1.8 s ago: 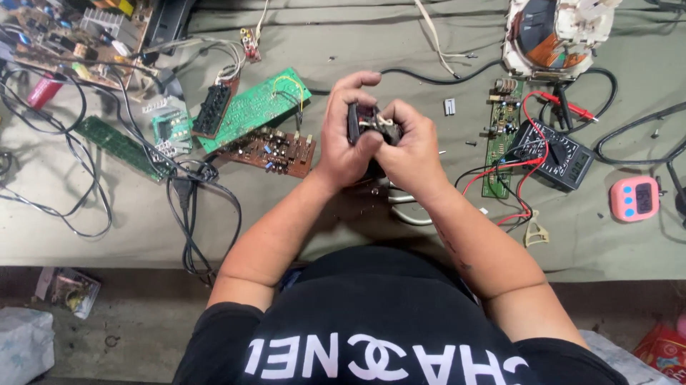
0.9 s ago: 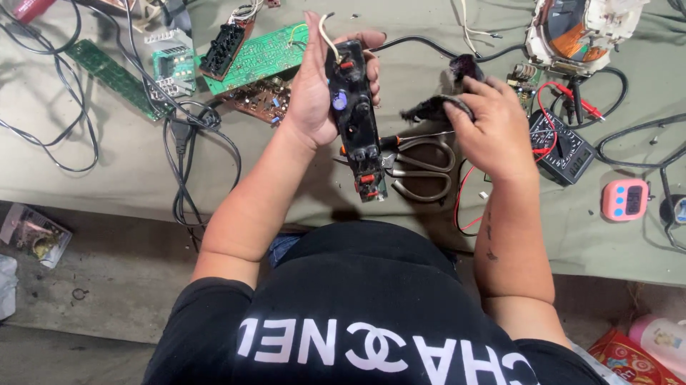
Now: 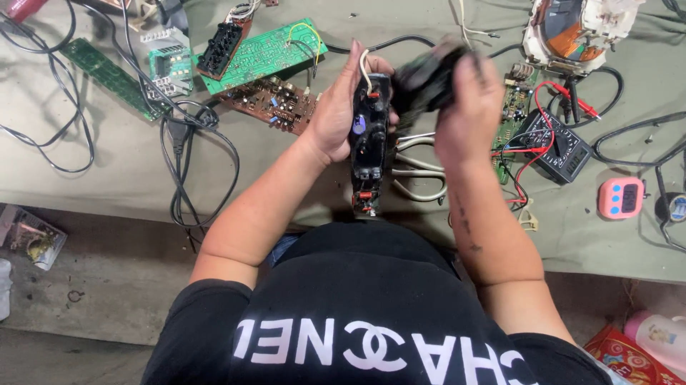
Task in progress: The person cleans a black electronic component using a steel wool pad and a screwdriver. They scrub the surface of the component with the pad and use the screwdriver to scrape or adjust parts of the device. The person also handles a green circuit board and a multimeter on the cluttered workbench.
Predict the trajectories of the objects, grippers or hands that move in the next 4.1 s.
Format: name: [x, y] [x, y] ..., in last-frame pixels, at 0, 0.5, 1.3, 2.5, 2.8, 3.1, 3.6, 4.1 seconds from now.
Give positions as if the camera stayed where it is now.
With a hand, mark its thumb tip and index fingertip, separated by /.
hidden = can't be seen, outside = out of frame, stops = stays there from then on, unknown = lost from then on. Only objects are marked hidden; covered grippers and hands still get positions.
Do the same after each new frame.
black electronic component with purple knob: [370, 142] [369, 152] [367, 154] [389, 125] [383, 116] [382, 114] [375, 109] [371, 103]
dark steel wool scrubbing pad: [429, 80] [393, 104] [396, 109] [440, 85] [400, 89] [409, 84] [422, 87] [413, 90]
left hand: [353, 45]/[388, 75] [366, 57]/[394, 87] [364, 71]/[393, 93] [380, 120]/[397, 117] [389, 132]/[378, 123] [385, 124]/[384, 112] [363, 108]/[379, 95] [360, 102]/[369, 73]
right hand: [460, 56]/[450, 45] [411, 115]/[391, 84] [388, 110]/[388, 90] [439, 82]/[424, 64] [403, 93]/[399, 78] [416, 88]/[408, 93] [430, 83]/[415, 84] [421, 97]/[417, 86]

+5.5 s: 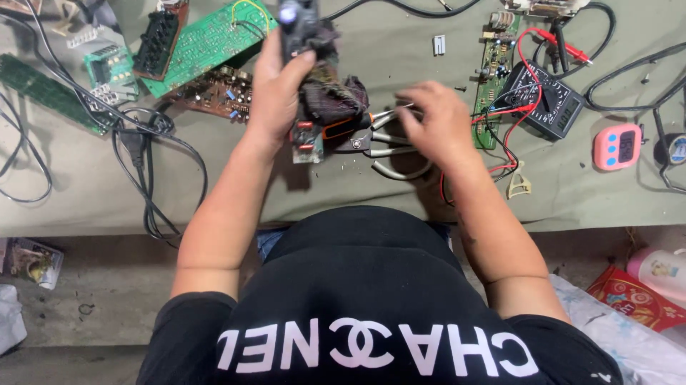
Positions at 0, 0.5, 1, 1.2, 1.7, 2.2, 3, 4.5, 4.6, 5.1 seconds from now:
black electronic component with purple knob: [303, 53] [330, 59] [326, 59] [324, 57] [323, 60] [323, 59] [315, 58] stops
dark steel wool scrubbing pad: [334, 91] [350, 80] [350, 90] [348, 91] [344, 88] [349, 85] [337, 73] [340, 67] stops
orange and black screwdriver: [364, 119] [382, 123] [438, 68] [407, 88] [401, 92] [379, 97] [363, 108] [368, 103] [363, 94] [366, 104]
left hand: [311, 55]/[309, 25] [338, 51]/[338, 30] [336, 59]/[333, 30] [327, 60]/[327, 33] [330, 60]/[325, 32] [342, 59]/[321, 29] [322, 44]/[313, 28] [329, 34]/[322, 39] stops
right hand: [398, 109]/[398, 95] [382, 135]/[387, 121] [412, 69]/[428, 58] [396, 80]/[400, 77] [396, 90]/[393, 85] [373, 97]/[370, 91] [351, 103]/[347, 95] [355, 99]/[350, 99] [352, 90]/[347, 92] [355, 102]/[350, 102]

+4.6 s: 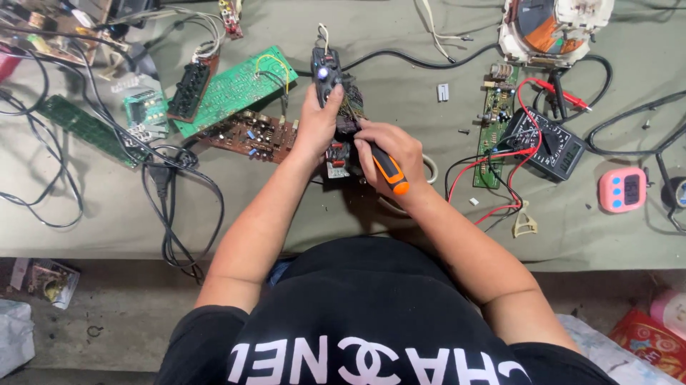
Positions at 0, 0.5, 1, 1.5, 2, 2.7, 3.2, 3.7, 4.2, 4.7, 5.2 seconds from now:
orange and black screwdriver: [370, 142] [372, 151] [370, 153] [375, 164] [370, 166] [368, 159] [368, 168] [368, 167] [371, 180] stops
left hand: [340, 84]/[335, 88] [340, 82]/[335, 87] [345, 85]/[336, 89] [332, 80]/[332, 82] [325, 81]/[329, 78] [324, 80]/[326, 77] stops
right hand: [361, 138]/[356, 139] [363, 148]/[358, 148] [358, 149]/[354, 146] [365, 164]/[359, 162] [357, 165]/[354, 161] [356, 158]/[352, 155] [358, 167]/[354, 164] [359, 168]/[357, 163] [359, 183]/[357, 180] stops

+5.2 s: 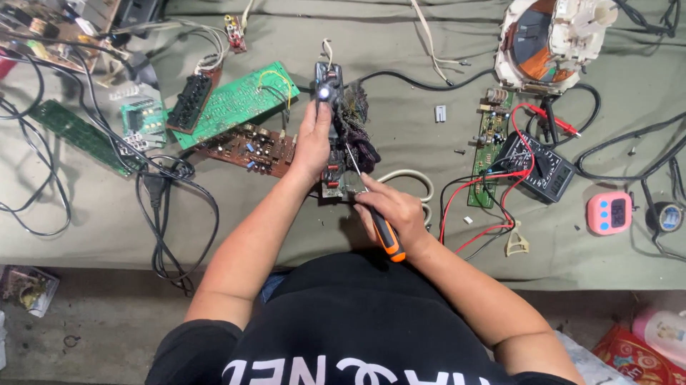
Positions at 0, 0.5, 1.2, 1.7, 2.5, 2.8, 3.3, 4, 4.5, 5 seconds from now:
dark steel wool scrubbing pad: [357, 130] [354, 123] [377, 125] stops
orange and black screwdriver: [370, 201] [366, 198] [448, 135] [386, 174] [357, 163] [356, 165] [393, 142] [362, 157] [389, 133] [364, 154]
left hand: [324, 101]/[329, 91] [318, 99]/[326, 91] [316, 102]/[331, 96] [323, 108]/[334, 97] [333, 103]/[333, 94] [334, 104]/[341, 99] [325, 101]/[331, 103] [321, 101]/[327, 101] [312, 96]/[334, 101] [328, 94]/[337, 98]
right hand: [359, 204]/[355, 201] [357, 201]/[354, 198] [461, 123]/[446, 124] [377, 179]/[373, 170] [344, 160]/[346, 155] [347, 163]/[348, 158] [377, 125]/[373, 120] [348, 153]/[346, 148] [375, 124]/[370, 123] [352, 150]/[349, 150]

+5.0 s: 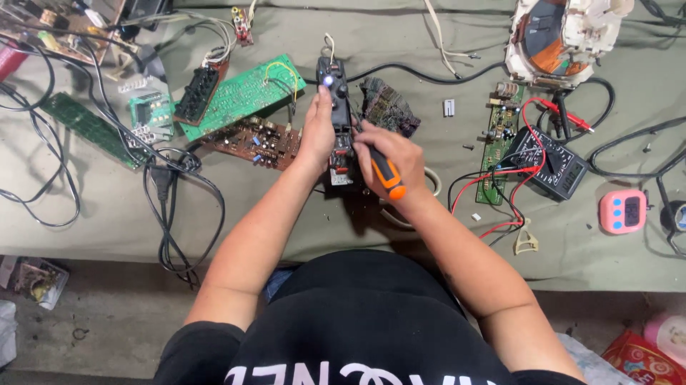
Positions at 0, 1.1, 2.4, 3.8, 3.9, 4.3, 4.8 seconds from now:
black electronic component with purple knob: [337, 113] [352, 123] [345, 120] [345, 127] stops
orange and black screwdriver: [370, 148] [431, 110] [442, 136] [406, 172] [404, 161] [444, 131] [436, 134]
left hand: [334, 86]/[343, 91] [342, 113]/[357, 100] [324, 101]/[352, 93] [343, 111]/[348, 96] stops
right hand: [358, 143]/[355, 142] [418, 101]/[420, 109] [439, 119]/[428, 128] [394, 164]/[383, 170] [392, 156]/[384, 159] [428, 132]/[434, 122] [448, 132]/[431, 118]

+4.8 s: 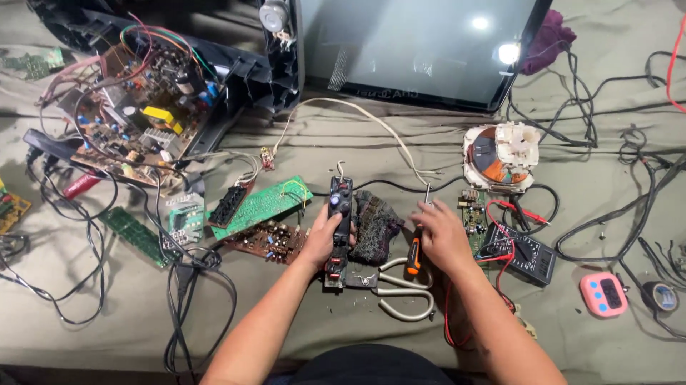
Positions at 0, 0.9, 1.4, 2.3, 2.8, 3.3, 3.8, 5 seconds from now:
dark steel wool scrubbing pad: [375, 227] [366, 208] [358, 208] [361, 226] [361, 230] [366, 237] [364, 231] [356, 227]
orange and black screwdriver: [419, 231] [401, 226] stops
left hand: [339, 213]/[342, 204] [338, 213]/[340, 200] [344, 213]/[342, 197] [344, 219]/[346, 209] [349, 221]/[348, 210] [354, 229]/[351, 214] [349, 226]/[345, 210] [318, 208]/[324, 196]
right hand: [427, 227]/[412, 217] [381, 182]/[380, 185] [353, 192]/[358, 190] [347, 199]/[351, 203] [356, 197]/[356, 203] [353, 211]/[351, 209] [359, 202]/[356, 198] [339, 224]/[345, 211]

